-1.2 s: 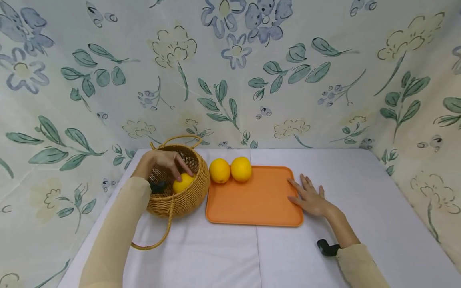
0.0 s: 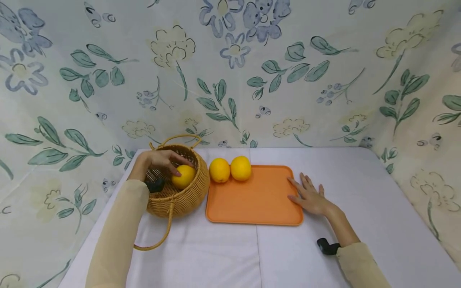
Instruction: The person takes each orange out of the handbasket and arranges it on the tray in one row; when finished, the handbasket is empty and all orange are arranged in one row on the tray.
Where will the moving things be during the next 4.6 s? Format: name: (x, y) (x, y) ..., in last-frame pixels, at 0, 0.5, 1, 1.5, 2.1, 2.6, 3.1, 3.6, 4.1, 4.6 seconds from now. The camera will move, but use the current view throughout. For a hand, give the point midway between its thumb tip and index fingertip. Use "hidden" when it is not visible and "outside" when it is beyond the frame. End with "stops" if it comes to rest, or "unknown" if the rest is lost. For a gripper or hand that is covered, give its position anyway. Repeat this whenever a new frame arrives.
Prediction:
orange: (184, 177) (184, 174) (182, 169) (179, 160) (218, 141) (264, 159) (270, 164) (266, 168) (266, 170) (262, 168)
left hand: (190, 171) (189, 169) (188, 163) (181, 154) (220, 134) (269, 152) (277, 159) (276, 164) (274, 166) (269, 164)

